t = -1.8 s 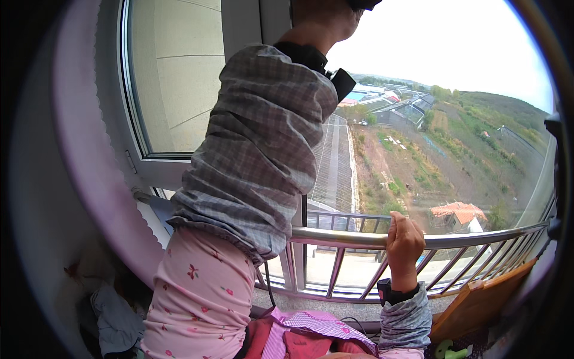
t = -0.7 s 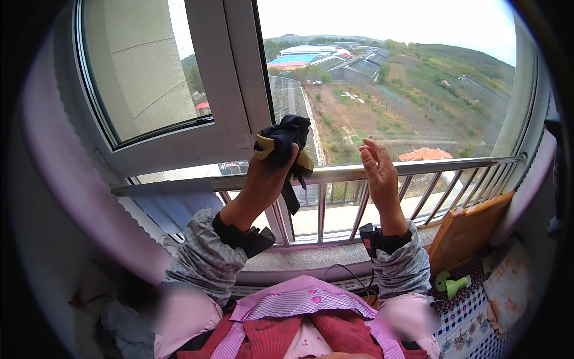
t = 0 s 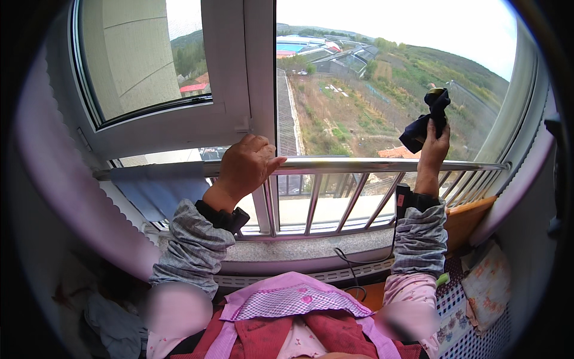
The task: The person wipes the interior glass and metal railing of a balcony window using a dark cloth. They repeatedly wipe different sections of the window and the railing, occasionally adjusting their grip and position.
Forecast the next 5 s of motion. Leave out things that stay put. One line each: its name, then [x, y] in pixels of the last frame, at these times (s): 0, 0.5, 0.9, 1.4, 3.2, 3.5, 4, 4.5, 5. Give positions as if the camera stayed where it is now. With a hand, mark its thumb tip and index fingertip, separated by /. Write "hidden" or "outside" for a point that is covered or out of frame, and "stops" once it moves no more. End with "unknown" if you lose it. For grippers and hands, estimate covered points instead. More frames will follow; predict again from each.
dark navy cloth with yellow patches: [429, 115] [329, 103] [430, 105] [386, 60] [433, 140] [372, 116] [445, 84] [420, 46] [472, 127]
left hand: [283, 162]/[272, 154] [281, 160]/[262, 168] [282, 159]/[263, 168] [284, 160]/[265, 168] [269, 158]/[254, 166] [267, 157]/[253, 165] [268, 159]/[253, 167] stops
right hand: [428, 121]/[437, 115] [335, 121]/[343, 109] [422, 101]/[433, 101] [382, 66]/[393, 50] [438, 133]/[448, 139] [378, 123]/[388, 111] [436, 90]/[451, 85] [412, 51]/[417, 35] [463, 125]/[472, 127]

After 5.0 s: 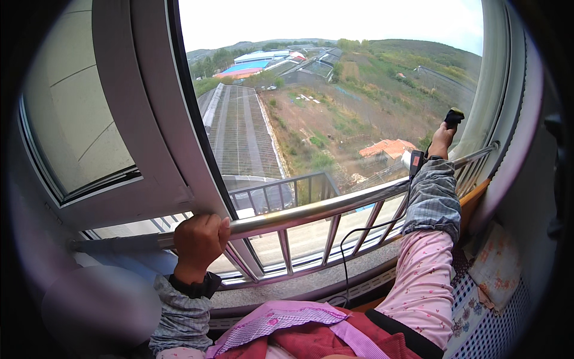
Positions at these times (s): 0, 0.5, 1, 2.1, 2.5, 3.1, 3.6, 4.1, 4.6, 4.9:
dark navy cloth with yellow patches: [454, 118] [401, 33] outside [458, 109] [433, 58] outside [462, 78] outside [269, 130] outside
left hand: [226, 220]/[214, 230] [237, 219]/[223, 229] [234, 220]/[221, 229] [229, 220]/[219, 229] [237, 218]/[225, 227] [231, 221]/[220, 229] [233, 218]/[223, 228] [239, 217]/[227, 225] stops
right hand: [444, 119]/[453, 118] [383, 43]/[400, 30] outside [452, 109]/[457, 112] [424, 60]/[435, 55] outside [456, 77]/[460, 78] outside [268, 148]/[240, 148] [276, 19]/[249, 3]

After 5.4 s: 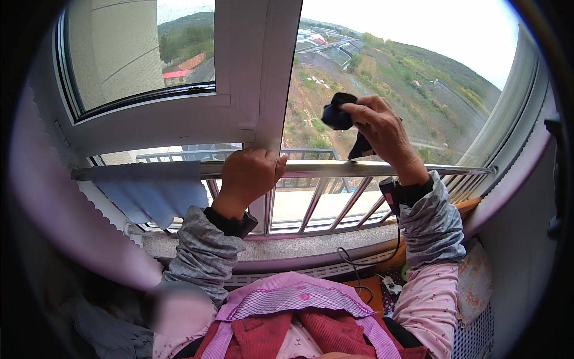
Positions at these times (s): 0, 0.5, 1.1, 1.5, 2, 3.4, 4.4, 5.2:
dark navy cloth with yellow patches: [344, 115] [384, 161] [385, 159] [433, 163] [416, 210] outside [470, 217] [459, 166]
left hand: [284, 159]/[267, 165] [275, 156]/[259, 165] [260, 156]/[251, 160] [252, 156]/[244, 161] [266, 156]/[253, 155] [272, 143]/[251, 149] [394, 175]/[380, 161] [384, 169]/[377, 162]
right hand: [363, 123]/[353, 109] [358, 158]/[360, 153] [375, 165]/[383, 155] [436, 156]/[438, 155] [441, 212]/[434, 202] [395, 354]/[396, 352] [481, 209]/[479, 204] [464, 160]/[466, 157]

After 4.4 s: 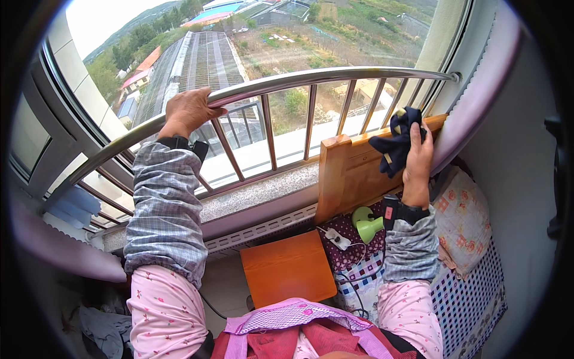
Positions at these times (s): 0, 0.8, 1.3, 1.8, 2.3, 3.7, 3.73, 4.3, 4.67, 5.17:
dark navy cloth with yellow patches: [398, 139] [382, 74] [336, 94] [312, 233] [233, 264] [248, 87] [249, 89] [271, 159] [310, 95] hidden
left hand: [229, 112]/[209, 103] [215, 111]/[198, 108] [218, 107]/[202, 105] [282, 228]/[290, 210] [223, 255]/[230, 255] [253, 80]/[241, 64] [256, 83]/[244, 68] [274, 154]/[272, 142] [305, 81]/[305, 64] unknown
right hand: [412, 122]/[413, 116] [388, 64]/[391, 60] [345, 100]/[343, 86] [314, 241]/[321, 217] outside [445, 323]/[441, 309] [443, 322]/[439, 308] [412, 293]/[405, 273] [402, 250]/[400, 236] [430, 216]/[428, 207]

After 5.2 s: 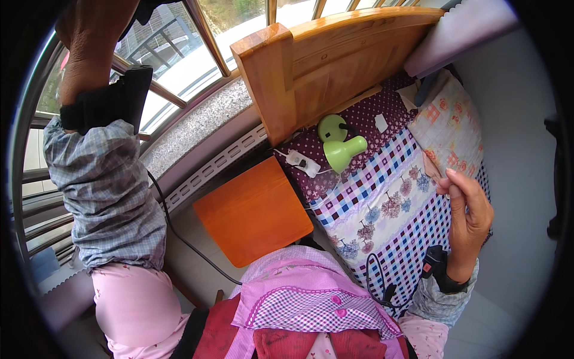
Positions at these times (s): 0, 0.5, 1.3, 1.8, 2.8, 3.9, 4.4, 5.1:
right hand: [449, 184]/[449, 170] [436, 202]/[438, 189] [366, 52]/[350, 29] outside unknown

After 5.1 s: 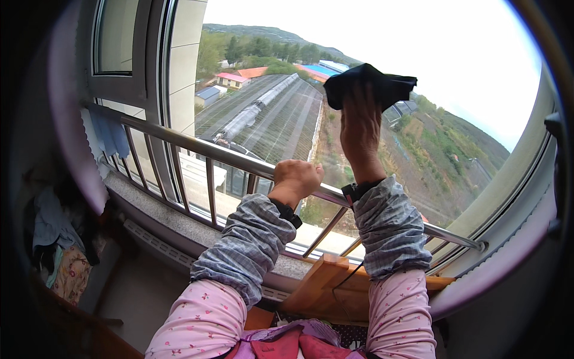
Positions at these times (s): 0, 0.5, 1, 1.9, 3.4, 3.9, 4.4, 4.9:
dark navy cloth with yellow patches: [369, 84] [482, 124] [271, 66] outside [468, 112] [512, 131] [472, 117] [512, 160]
left hand: [319, 166]/[305, 176] [320, 166]/[306, 177] [319, 171]/[309, 179] [324, 167]/[312, 180] [321, 157]/[300, 173] [318, 160]/[298, 174] [317, 158]/[296, 176] [313, 154]/[291, 177]
right hand: [349, 113]/[350, 96] [463, 118]/[467, 117] [288, 101]/[275, 90] [380, 10]/[384, 2] [455, 128]/[460, 119] [501, 135]/[505, 132] [460, 135]/[464, 124] [505, 154]/[507, 153]

